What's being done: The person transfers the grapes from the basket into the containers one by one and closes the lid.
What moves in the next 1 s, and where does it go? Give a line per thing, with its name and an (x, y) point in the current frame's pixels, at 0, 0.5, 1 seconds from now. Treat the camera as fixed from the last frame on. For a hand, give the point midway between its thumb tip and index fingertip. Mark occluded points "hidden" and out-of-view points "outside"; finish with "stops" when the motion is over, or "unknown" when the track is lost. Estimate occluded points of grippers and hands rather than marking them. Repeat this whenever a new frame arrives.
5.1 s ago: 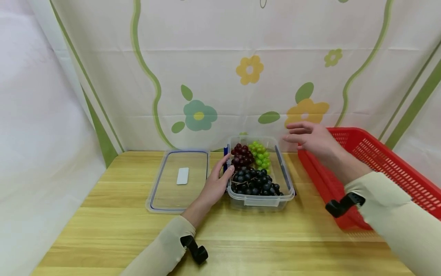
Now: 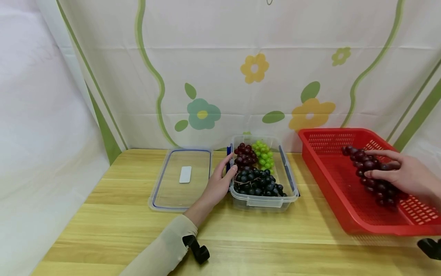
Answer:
large purple-red grape bunch: (375, 175) (362, 161) (329, 157)
right hand: (372, 162) (357, 145) (321, 143)

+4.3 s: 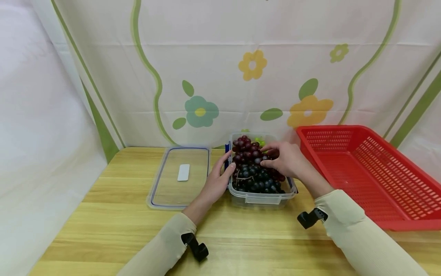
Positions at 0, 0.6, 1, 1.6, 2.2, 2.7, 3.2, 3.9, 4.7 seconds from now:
clear lid with blue seal: (181, 176) (181, 176) (181, 176) (181, 176) (181, 176) (181, 178) (179, 172) (189, 156) (235, 144)
right hand: (262, 157) (261, 144) (242, 135) (200, 142) (198, 160) (198, 166) (194, 162) (209, 144) (267, 129)

